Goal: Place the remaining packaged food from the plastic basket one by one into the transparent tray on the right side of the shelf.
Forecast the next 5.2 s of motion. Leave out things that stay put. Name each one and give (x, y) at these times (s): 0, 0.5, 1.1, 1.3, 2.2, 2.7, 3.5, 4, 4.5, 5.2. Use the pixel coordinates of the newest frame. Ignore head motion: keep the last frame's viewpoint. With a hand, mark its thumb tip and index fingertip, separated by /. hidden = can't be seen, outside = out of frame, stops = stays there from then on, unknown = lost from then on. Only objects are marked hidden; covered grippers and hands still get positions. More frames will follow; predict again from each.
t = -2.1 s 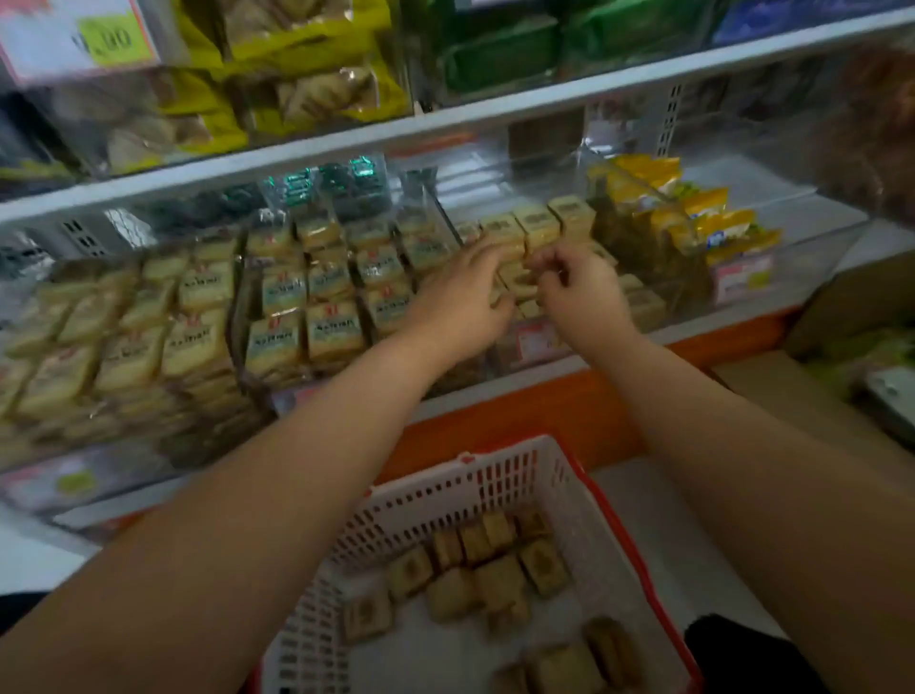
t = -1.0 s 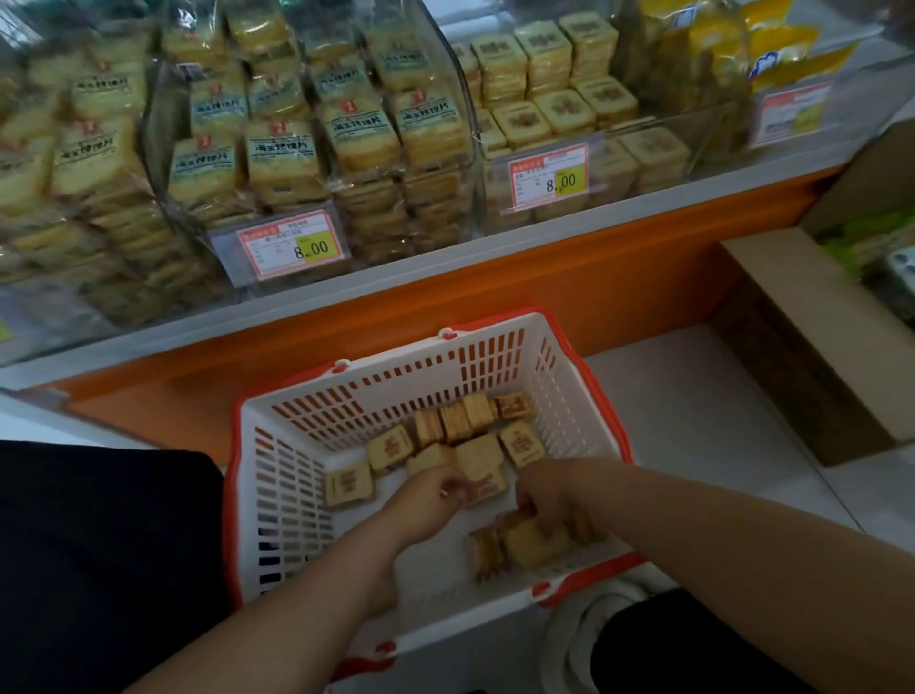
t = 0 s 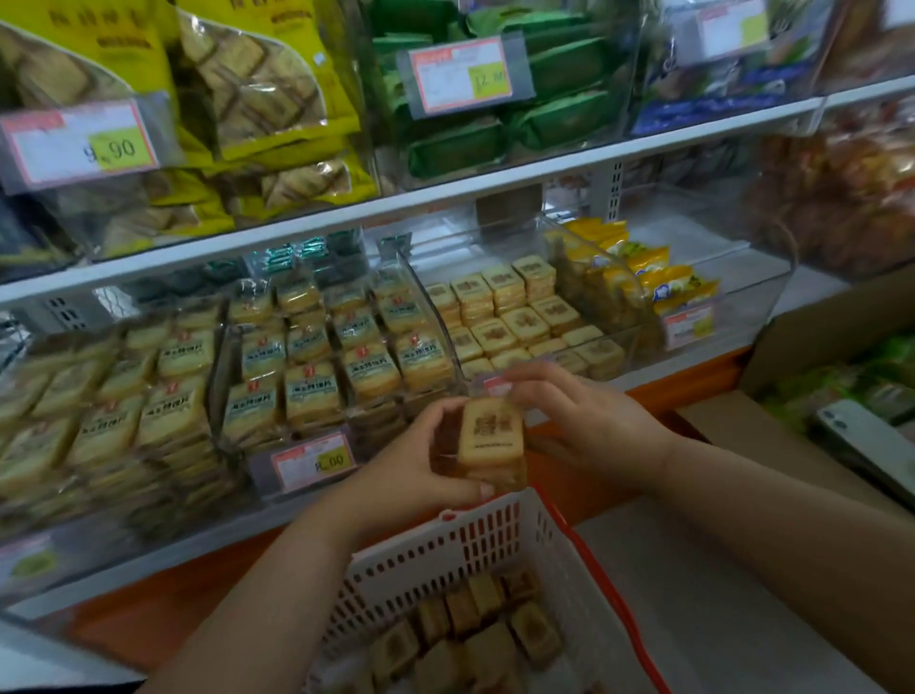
small tan biscuit pack: (490, 436) (564, 285) (560, 295) stops
small tan biscuit pack: outside outside outside outside outside outside (417, 548) (495, 363) (531, 317) (532, 307)
left hand: (500, 487)/(481, 400) (577, 317)/(537, 277) (570, 315)/(547, 306) (576, 321)/(549, 304) outside outside (422, 597)/(400, 539) (512, 397)/(473, 338) (539, 323)/(508, 268) (537, 318)/(515, 282)
right hand: (521, 439)/(506, 392) (634, 311)/(639, 285) (636, 312)/(638, 287) (635, 312)/(638, 286) outside outside (432, 533)/(433, 542) (513, 363)/(502, 362) (597, 321)/(593, 319) (598, 317)/(594, 316)

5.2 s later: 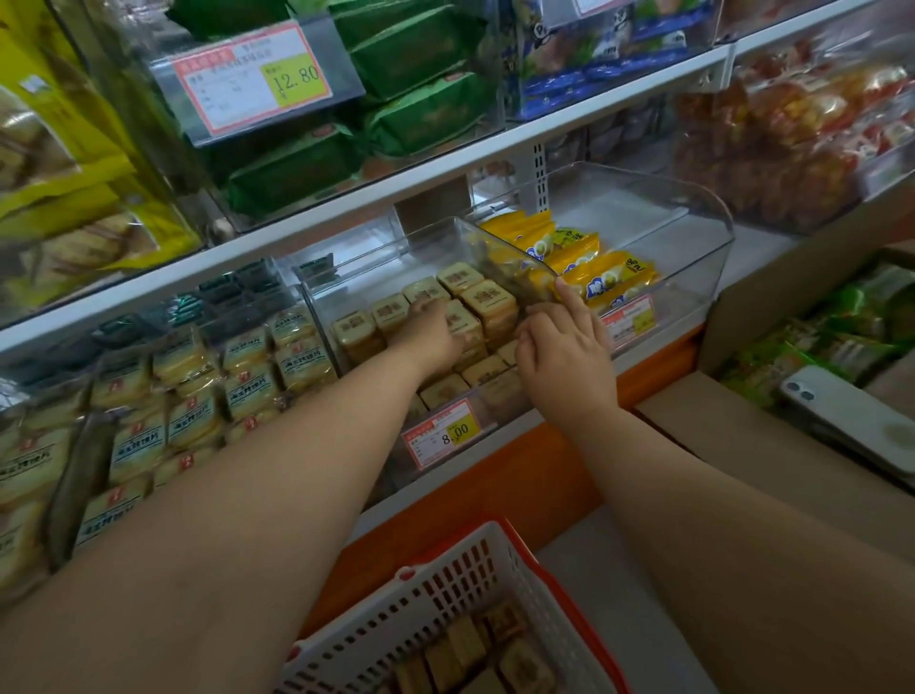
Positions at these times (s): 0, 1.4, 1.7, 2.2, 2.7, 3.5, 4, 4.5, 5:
small tan biscuit pack: hidden outside outside (427, 617) (415, 330) (428, 344) (429, 348) (419, 339) (419, 339)
left hand: (468, 335)/(440, 298) outside outside (431, 669)/(401, 590) (449, 384)/(369, 280) (443, 356)/(411, 341) (435, 344)/(407, 302) (440, 588)/(429, 544) outside
right hand: (527, 331)/(524, 329) outside outside (426, 615)/(422, 607) (408, 373)/(417, 349) (487, 319)/(479, 307) (487, 328)/(479, 318) (457, 419)/(454, 426) (536, 607)/(551, 597)

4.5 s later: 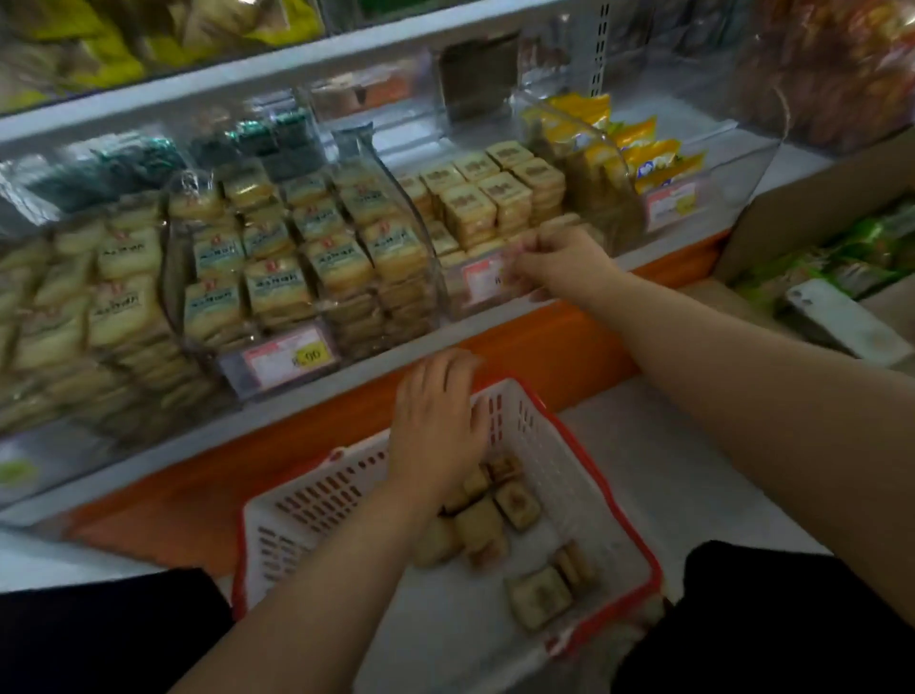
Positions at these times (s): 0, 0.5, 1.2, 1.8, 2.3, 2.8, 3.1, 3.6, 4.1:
small tan biscuit pack: (539, 597) (542, 595) (515, 528) (475, 390) (448, 241) (443, 225) (450, 179) (434, 214) (436, 215)
left hand: (482, 395)/(475, 362) (534, 592)/(515, 566) (493, 555)/(499, 519) (458, 399)/(433, 366) (434, 255)/(414, 258) (425, 247)/(417, 195) (421, 281)/(409, 214) (399, 288)/(395, 228) (437, 323)/(444, 291)
right hand: (512, 261)/(509, 266) (543, 440)/(554, 438) (554, 415)/(558, 429) (483, 381)/(503, 346) (444, 290)/(453, 209) (454, 242)/(446, 214) (463, 221)/(456, 169) (449, 235)/(441, 204) (506, 203)/(504, 196)

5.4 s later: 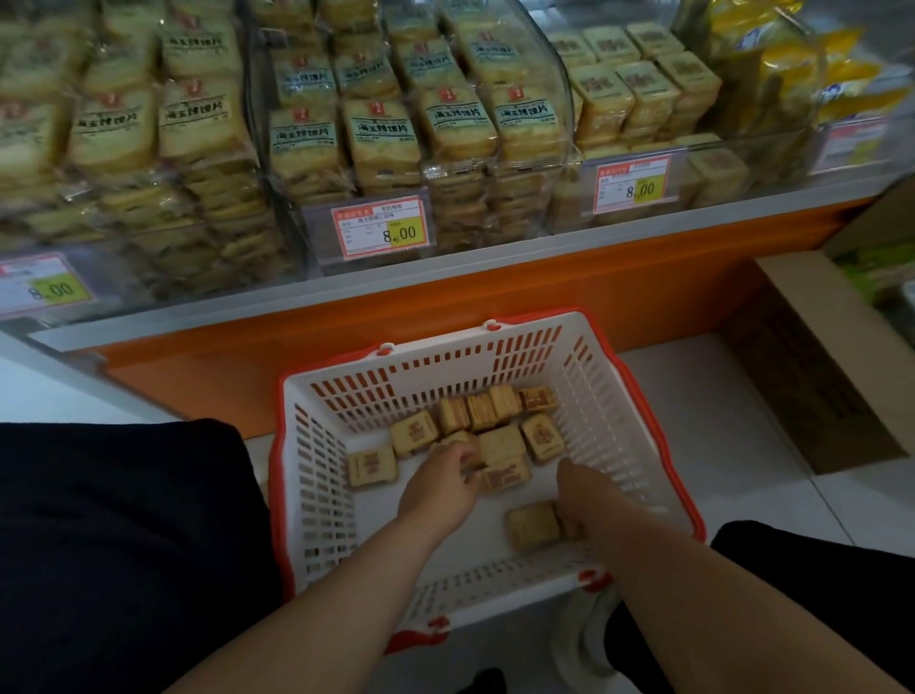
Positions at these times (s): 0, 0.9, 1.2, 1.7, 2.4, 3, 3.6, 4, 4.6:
small tan biscuit pack: (570, 521) (562, 381) (577, 266) (641, 20) (589, 140) stops
small tan biscuit pack: (505, 477) (505, 477) (505, 477) (505, 477) (505, 477) (505, 477) (505, 477) (495, 481) (499, 378)
left hand: (478, 466)/(473, 447) (521, 384)/(554, 346) (526, 268)/(570, 226) (492, 170)/(511, 57) (479, 204)/(495, 90) (488, 230)/(531, 157) (473, 481)/(468, 470) (497, 491)/(504, 474) (493, 374)/(517, 373)
right hand: (559, 489)/(562, 475) (580, 359)/(573, 358) (620, 268)/(624, 242) (649, 43)/(670, 43) (615, 134)/(602, 148) (658, 101)/(655, 90) (521, 454)/(530, 460) (501, 450)/(500, 467) (539, 367)/(519, 340)

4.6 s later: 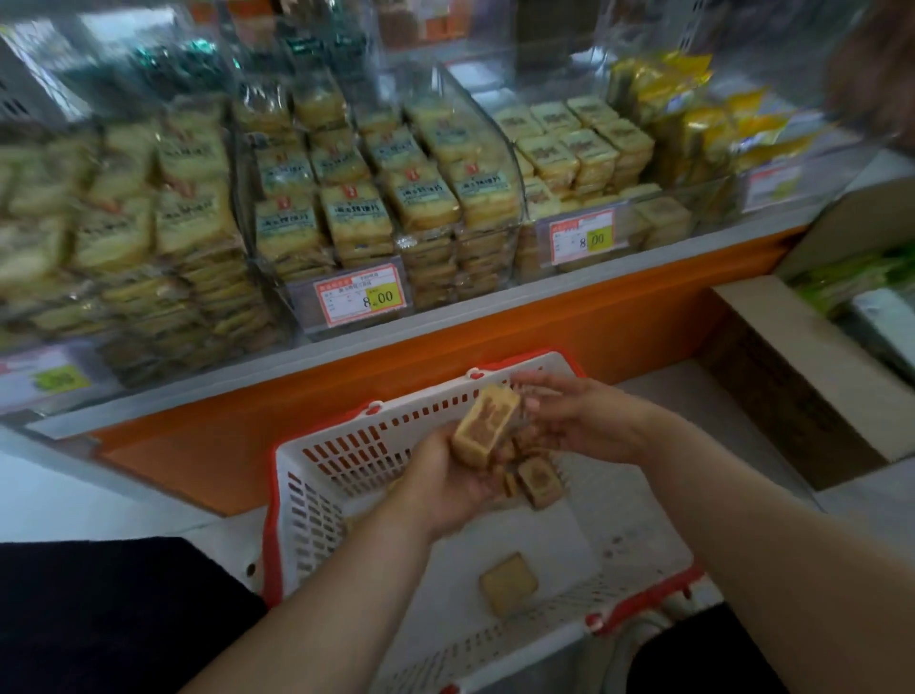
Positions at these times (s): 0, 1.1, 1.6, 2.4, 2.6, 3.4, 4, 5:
small tan biscuit pack: (486, 424) (590, 173) (574, 198) stops
small tan biscuit pack: (508, 584) (508, 584) (508, 584) (508, 584) (508, 584) (511, 570) (515, 455) (619, 163)
left hand: (479, 420)/(502, 417) (509, 274)/(537, 185) (515, 281)/(538, 189) (485, 482)/(492, 473) (465, 540)/(466, 525) (496, 590)/(497, 560) (465, 488)/(489, 447) (519, 242)/(532, 156)
right hand: (521, 410)/(500, 386) (584, 141)/(614, 151) (562, 195)/(594, 190) (490, 383)/(490, 375) (503, 499)/(499, 500) (536, 522)/(539, 532) (519, 450)/(515, 450) (632, 147)/(656, 155)

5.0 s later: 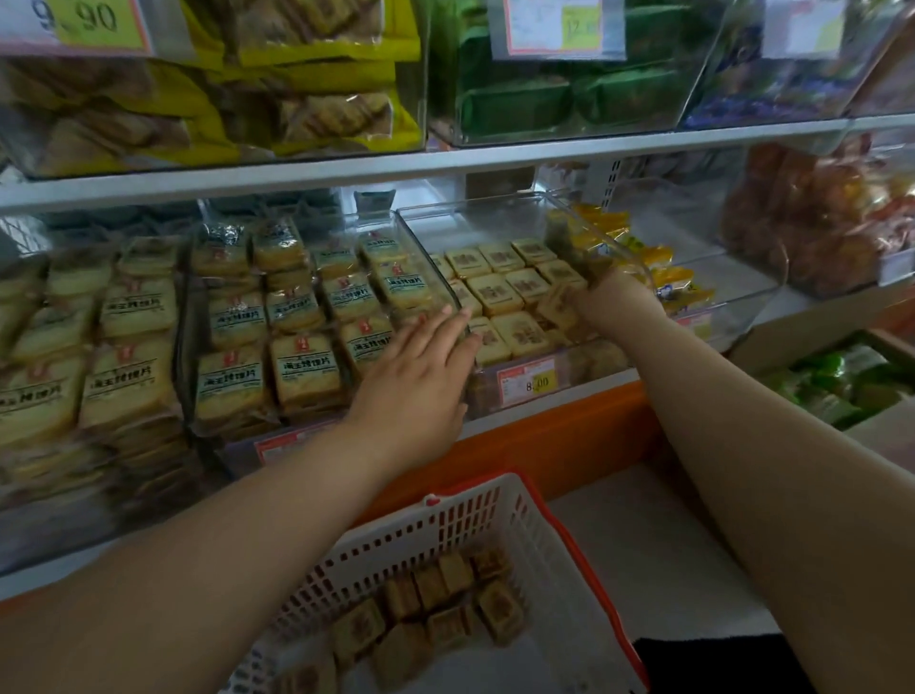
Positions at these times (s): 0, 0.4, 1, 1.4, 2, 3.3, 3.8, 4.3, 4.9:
small tan biscuit pack: (560, 306) (563, 325) stops
small tan biscuit pack: (307, 680) (307, 680) (307, 680) (307, 680) (324, 676) (494, 440) (615, 281) (594, 314) (597, 318)
left hand: (470, 390)/(480, 313) (476, 386)/(481, 315) (471, 402)/(479, 322) (411, 505)/(424, 488) outside/(312, 651) (505, 464)/(483, 392) (480, 379)/(475, 316) (484, 366)/(475, 311) (478, 393)/(485, 346)
right hand: (570, 294)/(592, 297) (594, 331)/(598, 339) (581, 318)/(583, 315) (487, 457)/(482, 452) (439, 665)/(434, 666) (509, 488)/(503, 432) (608, 308)/(630, 282) (607, 318)/(615, 316) (598, 331)/(592, 323)

